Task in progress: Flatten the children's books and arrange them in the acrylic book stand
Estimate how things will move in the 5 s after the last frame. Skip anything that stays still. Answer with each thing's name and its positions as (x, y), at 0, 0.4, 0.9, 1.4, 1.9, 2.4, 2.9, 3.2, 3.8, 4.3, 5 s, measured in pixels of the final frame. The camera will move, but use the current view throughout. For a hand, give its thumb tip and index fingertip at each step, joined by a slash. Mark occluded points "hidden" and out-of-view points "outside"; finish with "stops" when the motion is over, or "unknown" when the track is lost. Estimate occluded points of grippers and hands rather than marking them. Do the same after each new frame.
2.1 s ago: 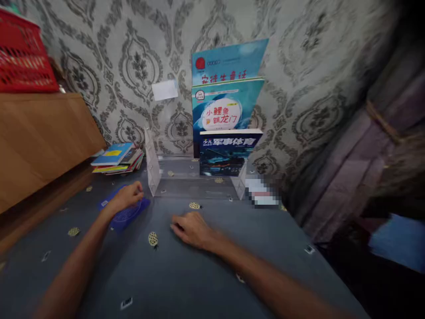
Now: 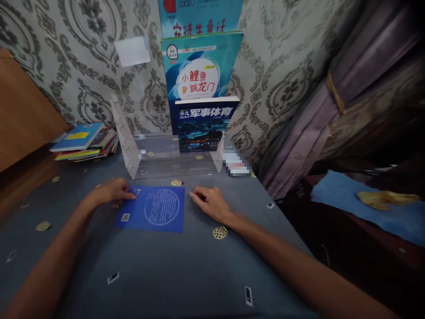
dark blue 2022 notice booklet: (151, 208) (172, 206) (173, 206) (189, 209) (210, 210) (210, 210) (204, 209) (203, 209) (205, 210) (210, 209) (210, 209)
left hand: (138, 197)/(124, 198) (166, 197)/(152, 202) (160, 193)/(154, 192) (169, 195)/(166, 197) (180, 201)/(180, 207) (178, 209)/(182, 205) (193, 229)/(187, 204) (194, 224)/(188, 202) (188, 213)/(186, 199) (187, 213)/(185, 199) (174, 233)/(184, 228)
right hand: (191, 193)/(195, 202) (185, 204)/(189, 211) (181, 212)/(184, 215) (182, 213)/(183, 215) (182, 212)/(181, 208) (184, 211)/(180, 197) (218, 199)/(217, 189) (219, 198)/(217, 189) (224, 197)/(217, 190) (251, 222)/(237, 215) (252, 227)/(238, 219)

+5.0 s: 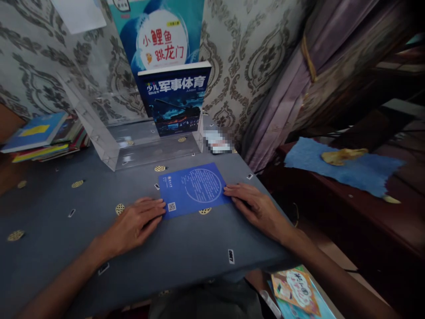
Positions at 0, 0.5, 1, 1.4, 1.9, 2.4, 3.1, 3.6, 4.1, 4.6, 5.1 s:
dark blue 2022 notice booklet: (194, 189) (195, 189) (195, 188) (191, 190) (188, 191) (190, 152) (185, 178) stops
left hand: (160, 217)/(170, 211) (164, 228)/(176, 218) (169, 223)/(177, 215) (176, 193)/(170, 175) (174, 182)/(165, 181) (156, 154)/(161, 154) (166, 181)/(164, 183) (166, 180)/(163, 180) (172, 184)/(171, 185) (173, 200)/(175, 198) (179, 177)/(181, 170)
right hand: (233, 198)/(220, 193) (218, 214)/(207, 208) (208, 222)/(194, 215) (205, 183)/(201, 175) (196, 175)/(194, 164) (213, 158)/(208, 154) (211, 175)/(197, 176) (177, 181)/(173, 168) (204, 173)/(201, 163) (209, 178)/(204, 168) (192, 213)/(183, 208)

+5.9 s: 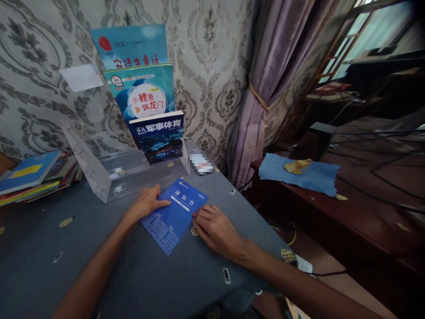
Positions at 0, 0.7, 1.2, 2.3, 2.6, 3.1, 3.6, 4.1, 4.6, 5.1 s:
dark blue 2022 notice booklet: (174, 213) (177, 201) (170, 186) (163, 156) (156, 129) (159, 134) (160, 139) stops
left hand: (171, 201)/(159, 197) (162, 192)/(162, 193) (155, 189)/(160, 189) (149, 164)/(152, 160) (137, 143)/(139, 139) (142, 146)/(144, 150) (141, 147)/(142, 147) (143, 149)/(141, 150) stops
right hand: (193, 222)/(193, 226) (194, 207)/(199, 216) (195, 187)/(196, 196) (182, 153)/(181, 158) (175, 128)/(173, 132) (178, 132)/(177, 136) (181, 138)/(178, 138) (182, 138)/(179, 138) (183, 139)/(179, 138) (183, 137)/(180, 133)

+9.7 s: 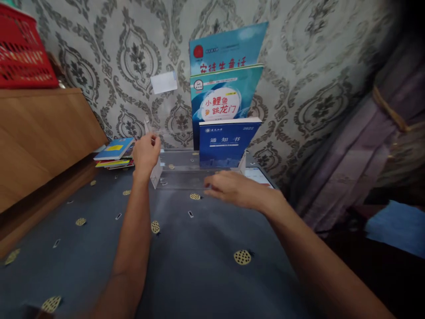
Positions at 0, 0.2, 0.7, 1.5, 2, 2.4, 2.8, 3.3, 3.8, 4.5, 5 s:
light blue book with yellow patch: (115, 148) (115, 148) (116, 149) (116, 153) (116, 155) (116, 164) (116, 177) (123, 195) (124, 196) (133, 202) (140, 207)
left hand: (156, 138)/(158, 141) (135, 143)/(139, 143) (127, 159)/(123, 152) (125, 162)/(125, 157) (119, 166)/(122, 154) (124, 172)/(122, 162) (126, 185)/(125, 175) (129, 186)/(124, 182) (117, 182)/(114, 181) unknown
right hand: (206, 192)/(207, 193) (191, 213)/(192, 213) (180, 208)/(179, 208) (181, 207)/(179, 206) (182, 206)/(179, 207) (181, 207)/(179, 207) (181, 206)/(178, 207) (181, 206)/(178, 206) (180, 206)/(178, 207) (181, 206)/(179, 207) (182, 206)/(182, 207)

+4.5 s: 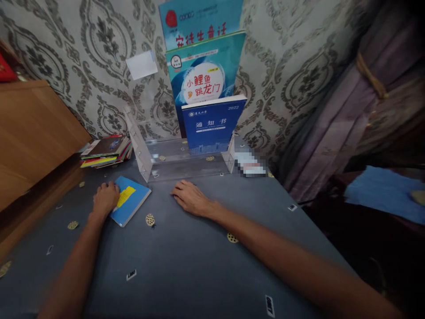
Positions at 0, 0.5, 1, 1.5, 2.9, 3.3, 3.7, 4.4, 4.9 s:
light blue book with yellow patch: (126, 199) (133, 202) (144, 205) (164, 206) (215, 223) (217, 227) (224, 227) (229, 223) (229, 224)
right hand: (174, 197)/(173, 198) (176, 196)/(175, 197) (198, 197)/(195, 195) (218, 194)/(212, 191) (230, 192)/(231, 198) (229, 194)/(228, 199) (228, 191)/(225, 186) (228, 188)/(225, 181) (223, 192)/(220, 183)

